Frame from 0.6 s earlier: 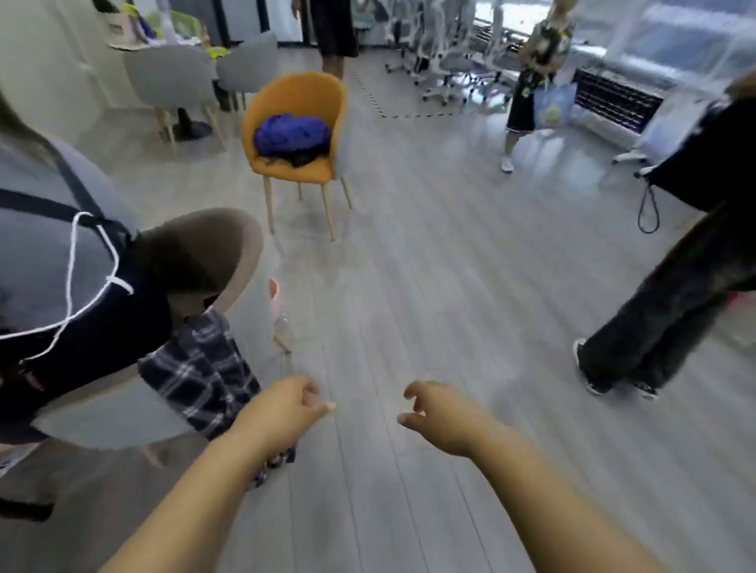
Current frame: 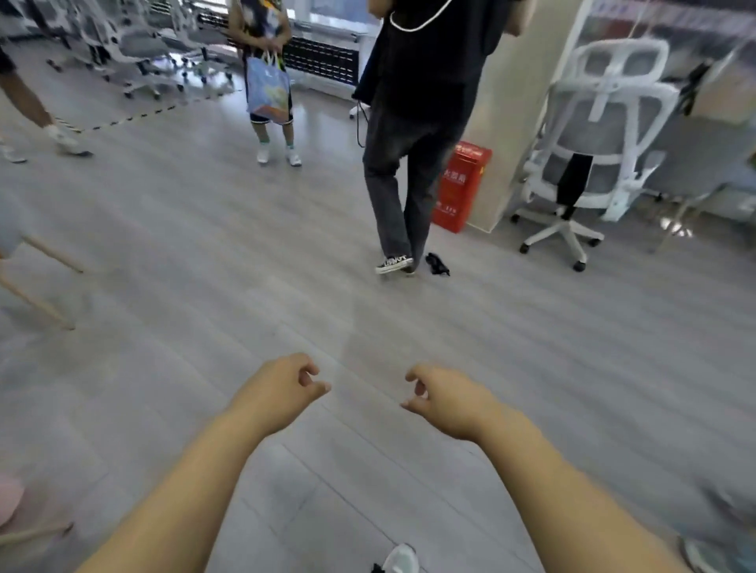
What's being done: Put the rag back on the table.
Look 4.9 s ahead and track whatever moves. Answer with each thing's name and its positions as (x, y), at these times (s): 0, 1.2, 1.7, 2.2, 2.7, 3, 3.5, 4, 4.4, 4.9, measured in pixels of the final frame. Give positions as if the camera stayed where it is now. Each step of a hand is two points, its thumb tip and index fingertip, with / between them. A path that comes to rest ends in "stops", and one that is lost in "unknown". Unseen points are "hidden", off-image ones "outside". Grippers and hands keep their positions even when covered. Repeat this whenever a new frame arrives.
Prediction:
gray rag with yellow lining: (437, 265) (437, 265) (437, 265) (437, 265) (437, 265) (437, 265) (438, 266) (448, 231) (472, 165) (522, 83)
left hand: (330, 380)/(318, 371) (462, 196)/(456, 196) (484, 156)/(477, 158) (454, 165)/(449, 167) (440, 203)/(438, 204) (435, 237)/(432, 239) (434, 255)/(429, 257) (446, 226)/(446, 228) (465, 155)/(467, 155) (505, 87)/(512, 81)
right hand: (399, 397)/(405, 374) (488, 200)/(492, 200) (523, 162)/(525, 165) (497, 167)/(499, 172) (470, 205)/(471, 210) (457, 239)/(458, 242) (449, 252)/(449, 253) (455, 234)/(448, 225) (481, 166)/(482, 164) (522, 86)/(522, 72)

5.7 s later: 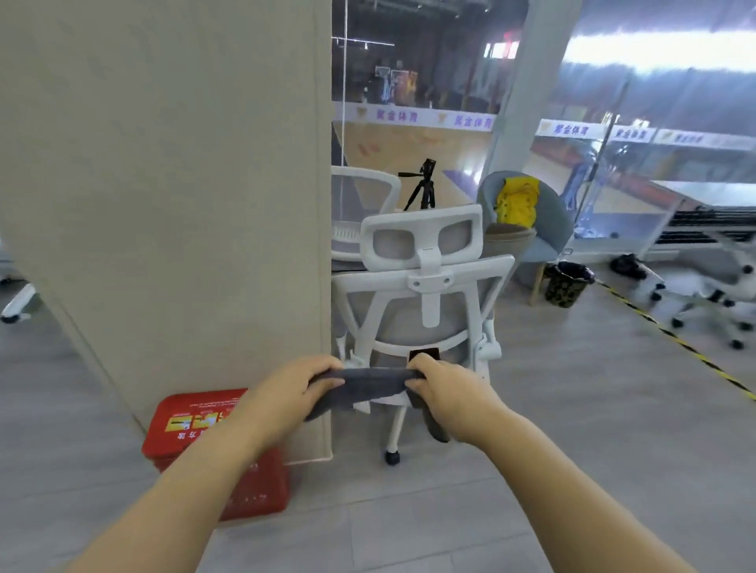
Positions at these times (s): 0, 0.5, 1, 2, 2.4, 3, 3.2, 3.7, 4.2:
gray rag with yellow lining: (373, 385) (351, 498) outside hidden hidden hidden hidden hidden hidden
left hand: (341, 375)/(345, 385) (345, 419)/(351, 427) outside unknown
right hand: (412, 378)/(416, 382) (462, 515)/(454, 514) outside unknown

